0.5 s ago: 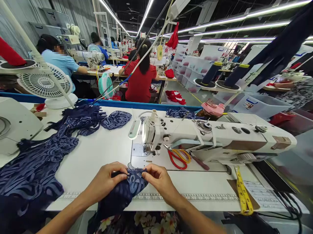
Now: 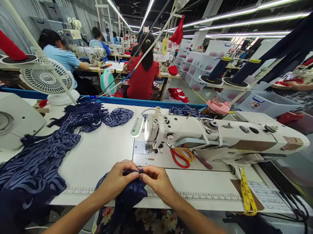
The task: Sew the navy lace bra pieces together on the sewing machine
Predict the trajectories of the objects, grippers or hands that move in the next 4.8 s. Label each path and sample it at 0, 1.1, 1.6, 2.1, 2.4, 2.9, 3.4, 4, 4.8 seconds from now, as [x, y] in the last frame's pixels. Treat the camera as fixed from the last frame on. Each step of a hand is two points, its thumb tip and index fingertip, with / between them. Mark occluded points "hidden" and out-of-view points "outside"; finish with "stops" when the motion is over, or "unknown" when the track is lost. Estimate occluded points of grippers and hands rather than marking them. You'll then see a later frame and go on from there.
pair of navy lace bra cups: [128, 190] [116, 186] [124, 179] [124, 182] [124, 183] [130, 179] [133, 176] [133, 174] [134, 172]
left hand: [139, 172]/[139, 176] [133, 160]/[133, 163] [139, 157]/[140, 160] [139, 156]/[139, 160] [139, 155]/[139, 159] [145, 155]/[145, 159] [142, 151]/[142, 153] [142, 150]/[141, 153] [142, 146]/[141, 150]
right hand: [139, 175]/[137, 175] [139, 161]/[136, 161] [158, 159]/[150, 154] [150, 154]/[148, 154] [168, 171]/[160, 170] [150, 158]/[150, 159] [150, 153]/[147, 155] [149, 161]/[147, 152] [149, 160]/[147, 151]

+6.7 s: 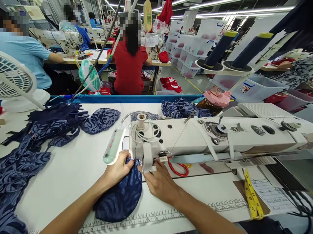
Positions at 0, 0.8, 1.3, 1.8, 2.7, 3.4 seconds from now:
pair of navy lace bra cups: [121, 194] [123, 190] [116, 202] [146, 223] [153, 233] [148, 221]
left hand: [131, 161]/[128, 164] [132, 157]/[131, 160] [123, 165]/[121, 170] [133, 200]/[134, 204] [135, 209]/[130, 216] [131, 203]/[129, 201]
right hand: [148, 173]/[139, 167] [146, 173]/[139, 164] [145, 180]/[138, 180] [133, 206]/[144, 208] [136, 219]/[146, 218] [147, 197]/[152, 199]

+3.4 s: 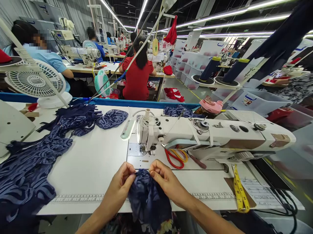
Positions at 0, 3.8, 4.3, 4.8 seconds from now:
pair of navy lace bra cups: [148, 196] [103, 132] stops
navy lace bra band: hidden hidden [124, 195] [141, 168]
right hand: [149, 169]/[152, 175] [140, 175]/[136, 178] [133, 233]/[133, 228] [175, 172]/[165, 171]

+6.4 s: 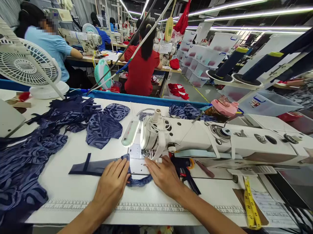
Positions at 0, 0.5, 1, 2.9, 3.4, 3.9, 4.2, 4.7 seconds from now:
pair of navy lace bra cups: [102, 129] [102, 129] [102, 129] hidden [54, 213] [112, 181] [115, 181] [111, 173]
navy lace bra band: [139, 181] [140, 182] [145, 184] [163, 181] stops
left hand: [125, 173]/[129, 162] [129, 173]/[135, 161] [133, 173]/[139, 164] unknown
right hand: [149, 165]/[146, 159] [145, 162]/[143, 162] [144, 158]/[138, 157] [139, 182]/[129, 177] [119, 195]/[115, 197] [155, 203]/[150, 199] [153, 181]/[151, 181] [141, 187]/[140, 190]

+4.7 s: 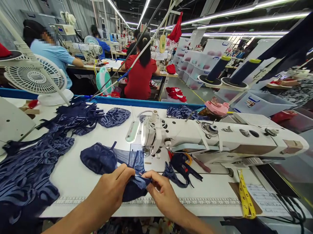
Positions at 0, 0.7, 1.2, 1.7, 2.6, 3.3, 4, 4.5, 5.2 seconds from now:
pair of navy lace bra cups: [116, 169] [112, 175] [111, 177] [112, 177] [114, 172] [114, 169] [111, 163] [113, 161] [114, 160]
navy lace bra band: [164, 174] [164, 174] [164, 174] [159, 180] [152, 183] [151, 181] [149, 180] [151, 173] [153, 175]
left hand: [127, 176]/[134, 177] [133, 162]/[131, 163] [134, 162]/[130, 164] [135, 163]/[133, 165] [136, 159]/[134, 159] [138, 157]/[135, 157] [137, 167]/[143, 161] [139, 161]/[145, 155] [138, 161]/[144, 155]
right hand: [144, 179]/[142, 183] [149, 165]/[143, 163] [144, 160]/[143, 162] [182, 163]/[179, 160] [143, 175]/[146, 174] [154, 168]/[142, 159] [154, 166]/[143, 156] [158, 163]/[152, 165] [159, 158]/[154, 154]

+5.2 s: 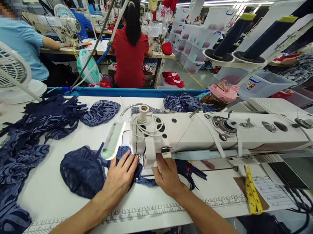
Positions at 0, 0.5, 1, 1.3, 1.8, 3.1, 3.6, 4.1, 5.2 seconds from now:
pair of navy lace bra cups: [99, 170] [100, 171] [99, 170] [98, 169] [100, 166] [98, 161] [98, 160] [95, 159] [101, 159]
navy lace bra band: [149, 182] [150, 184] [149, 182] [149, 181] [149, 176] [149, 169] [149, 166] [147, 187] [143, 182]
left hand: [130, 166]/[138, 158] [132, 168]/[140, 159] [133, 176]/[136, 166] [115, 176]/[125, 171] [127, 171]/[135, 172] [127, 167]/[137, 165] [128, 163]/[138, 157] [117, 168]/[135, 162] [131, 161]/[137, 160]
right hand: [155, 162]/[149, 157] [156, 160]/[149, 155] [152, 165]/[149, 163] [141, 187]/[140, 179] [141, 187]/[138, 182] [138, 190]/[138, 172] [146, 181]/[146, 165] outside [152, 180]/[136, 170]

